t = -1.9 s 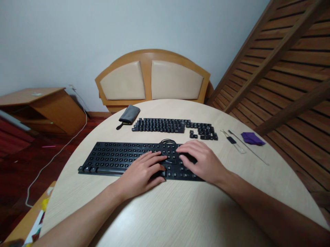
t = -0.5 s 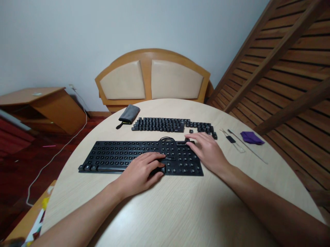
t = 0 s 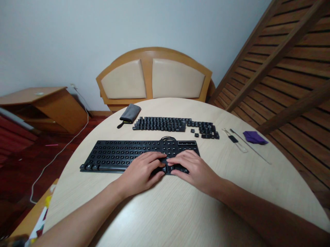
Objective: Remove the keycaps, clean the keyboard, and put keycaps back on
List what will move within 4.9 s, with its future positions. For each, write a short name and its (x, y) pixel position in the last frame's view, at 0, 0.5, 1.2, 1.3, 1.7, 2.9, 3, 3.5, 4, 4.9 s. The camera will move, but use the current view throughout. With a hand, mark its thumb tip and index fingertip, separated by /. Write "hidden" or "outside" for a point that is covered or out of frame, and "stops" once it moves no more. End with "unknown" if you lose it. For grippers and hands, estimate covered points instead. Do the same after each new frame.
right hand: (171, 172)/(167, 163) (170, 172)/(170, 166) (171, 173)/(169, 169) stops

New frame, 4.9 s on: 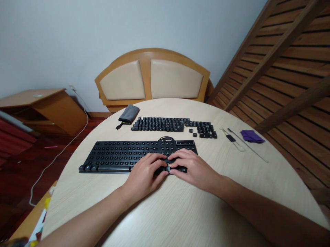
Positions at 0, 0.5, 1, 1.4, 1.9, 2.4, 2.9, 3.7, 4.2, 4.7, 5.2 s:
small black keycap: (195, 135) (195, 135) (195, 135) (195, 135) (195, 135) (195, 136) (179, 152) (173, 168) stops
right hand: (170, 171)/(169, 169) (170, 170)/(170, 170) (170, 170)/(169, 170) (172, 170)/(170, 171) (184, 148)/(180, 148) (196, 138)/(193, 134) (181, 154)/(176, 151) (176, 170)/(170, 167) (175, 171)/(169, 168) (174, 172)/(173, 168) (174, 172)/(173, 168)

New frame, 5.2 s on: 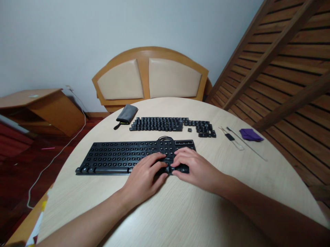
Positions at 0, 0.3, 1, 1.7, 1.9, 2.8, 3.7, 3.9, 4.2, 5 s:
wide black keycap: (203, 135) (203, 135) (203, 135) (203, 135) (203, 135) (203, 135) (203, 135) (203, 135) (203, 135) (184, 151)
right hand: (173, 172)/(172, 168) (174, 172)/(173, 169) (173, 172)/(172, 168) (173, 172)/(172, 168) (174, 171)/(171, 168) (174, 171)/(171, 168) (173, 172)/(172, 168) (183, 154)/(183, 154) (205, 137)/(204, 133) (186, 153)/(182, 150)

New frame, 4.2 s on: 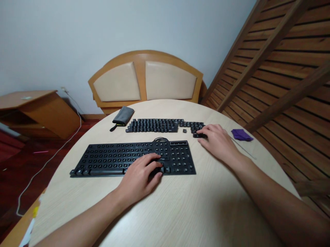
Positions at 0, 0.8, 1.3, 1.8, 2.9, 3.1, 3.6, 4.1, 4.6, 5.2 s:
wide black keycap: (197, 136) (179, 151) (175, 165) (175, 168) stops
left hand: (159, 172)/(161, 168) (166, 175)/(167, 164) (167, 174)/(172, 163) (166, 175)/(172, 166) (166, 176)/(172, 168) (166, 177)/(173, 169) (166, 178)/(174, 172) (163, 178)/(173, 171) stops
right hand: (200, 137)/(198, 133) (181, 153)/(177, 151) (176, 166)/(170, 163) (175, 168)/(170, 165) (179, 172)/(177, 165) (179, 171)/(179, 169) stops

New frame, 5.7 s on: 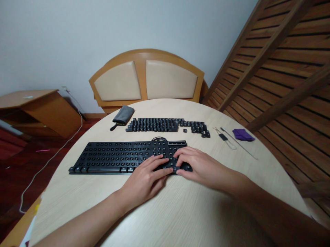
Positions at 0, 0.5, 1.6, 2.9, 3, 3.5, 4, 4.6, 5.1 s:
wide black keycap: (176, 169) (176, 169) (167, 172) (167, 172) (167, 172) hidden hidden hidden hidden
small black keycap: (204, 135) (204, 135) (205, 135) (175, 168) (175, 169) stops
left hand: (162, 177)/(173, 171) (163, 177)/(174, 171) (162, 177)/(173, 171) (163, 175)/(166, 163) (165, 178)/(170, 165) (167, 180)/(177, 170) (167, 182)/(175, 171) (165, 183)/(174, 175) (164, 184)/(174, 175)
right hand: (178, 172)/(178, 170) (178, 172)/(178, 170) (206, 136)/(205, 134) (177, 171)/(175, 168) (177, 173)/(175, 170) (175, 175)/(175, 173) stops

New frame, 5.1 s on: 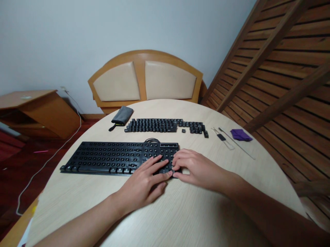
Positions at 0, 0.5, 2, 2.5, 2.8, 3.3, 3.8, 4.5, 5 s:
long black keycap: (206, 134) (206, 134) (208, 138) (184, 147) (180, 159) (180, 168) (181, 168) (179, 169) (178, 169)
right hand: (174, 174)/(174, 174) (175, 174)/(175, 173) (207, 141)/(208, 139) (185, 152)/(181, 142) (182, 165)/(176, 154) (181, 175)/(176, 165) (181, 176)/(178, 166) (181, 175)/(179, 168) (180, 174)/(176, 167)

